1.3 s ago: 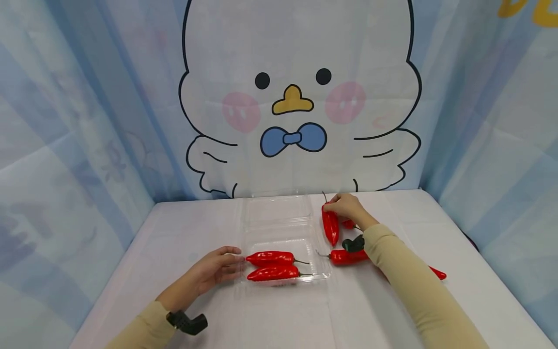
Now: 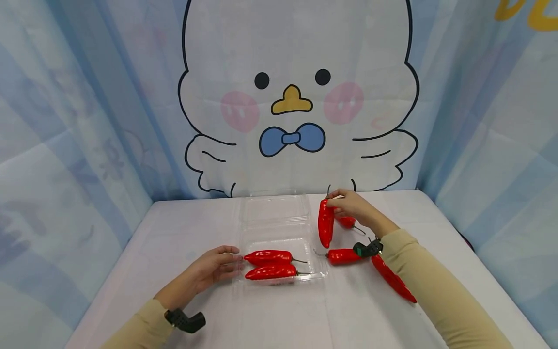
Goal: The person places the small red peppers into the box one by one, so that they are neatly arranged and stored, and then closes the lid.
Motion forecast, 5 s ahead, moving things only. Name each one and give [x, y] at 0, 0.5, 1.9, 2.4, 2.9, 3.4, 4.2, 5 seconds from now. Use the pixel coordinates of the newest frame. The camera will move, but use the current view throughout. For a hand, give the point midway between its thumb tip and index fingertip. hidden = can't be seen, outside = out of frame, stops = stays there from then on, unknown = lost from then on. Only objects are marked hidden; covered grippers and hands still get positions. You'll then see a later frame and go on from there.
red chili pepper: [325, 223] [319, 227] [302, 232] [297, 234] [299, 234] [292, 239] [279, 242] [270, 243]
right hand: [328, 201] [322, 204] [310, 219] [307, 221] [311, 221] [307, 227] [296, 235] [289, 240]

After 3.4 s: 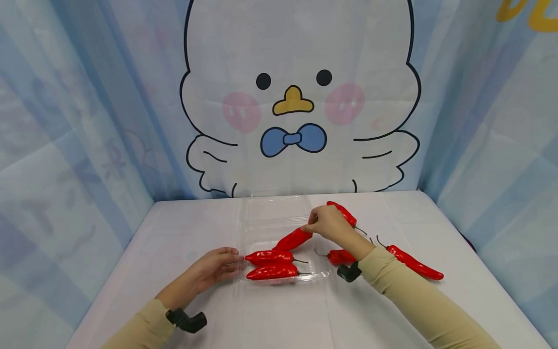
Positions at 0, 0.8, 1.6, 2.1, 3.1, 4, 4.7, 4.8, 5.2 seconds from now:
red chili pepper: [293, 239] [280, 242] [271, 243] stops
right hand: [308, 228] [297, 235] [290, 241] [295, 236] [328, 234] [335, 258] [331, 254] [333, 253] [340, 250]

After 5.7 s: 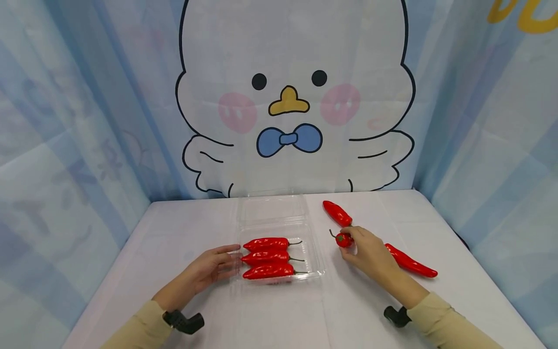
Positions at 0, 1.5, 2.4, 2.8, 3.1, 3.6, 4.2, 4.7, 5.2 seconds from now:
red chili pepper: [344, 239] [337, 232] [319, 235] [310, 241] [300, 249] [285, 261] [273, 264] [268, 269] [268, 269]
right hand: [341, 241] [345, 238] [333, 240] [325, 242] [316, 246] [302, 255] [298, 266] [287, 269] [289, 264]

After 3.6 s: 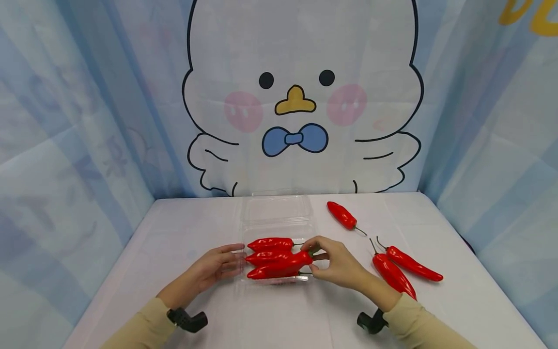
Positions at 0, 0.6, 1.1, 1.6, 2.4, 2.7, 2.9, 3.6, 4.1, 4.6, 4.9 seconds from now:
red chili pepper: [289, 262] [278, 264] [272, 269] stops
right hand: [307, 256] [303, 267] [292, 270] [294, 264] [298, 252] [308, 241] [315, 234] [342, 218] [343, 220] [349, 217] [351, 217]

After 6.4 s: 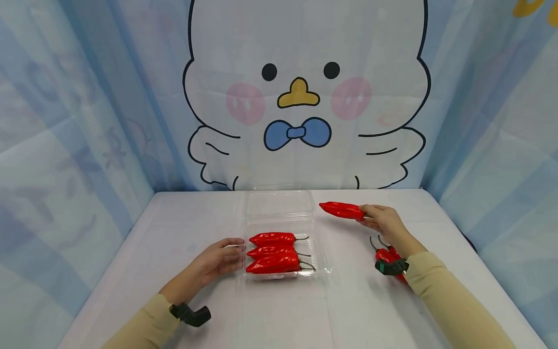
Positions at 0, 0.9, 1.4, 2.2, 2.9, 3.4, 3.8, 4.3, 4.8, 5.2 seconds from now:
red chili pepper: [343, 210] [314, 224] [307, 234] [294, 243] [274, 249] stops
right hand: [363, 205] [332, 215] [324, 223] [310, 232] [294, 241] [291, 242] [297, 237] [304, 233] [324, 233] [348, 239]

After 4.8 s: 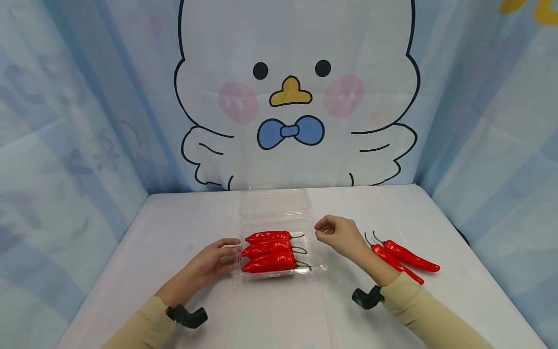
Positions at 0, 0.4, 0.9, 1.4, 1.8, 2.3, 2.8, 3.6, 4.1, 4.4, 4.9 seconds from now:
red chili pepper: [395, 264] [395, 264] [395, 264] [388, 269] [385, 272] [381, 276] [363, 266] [344, 246] [343, 230] [340, 226] [324, 224]
right hand: [318, 230] [342, 236] [379, 244] [386, 257] [378, 253] [374, 254] [367, 239] [361, 229] [368, 221] [366, 217] [349, 218]

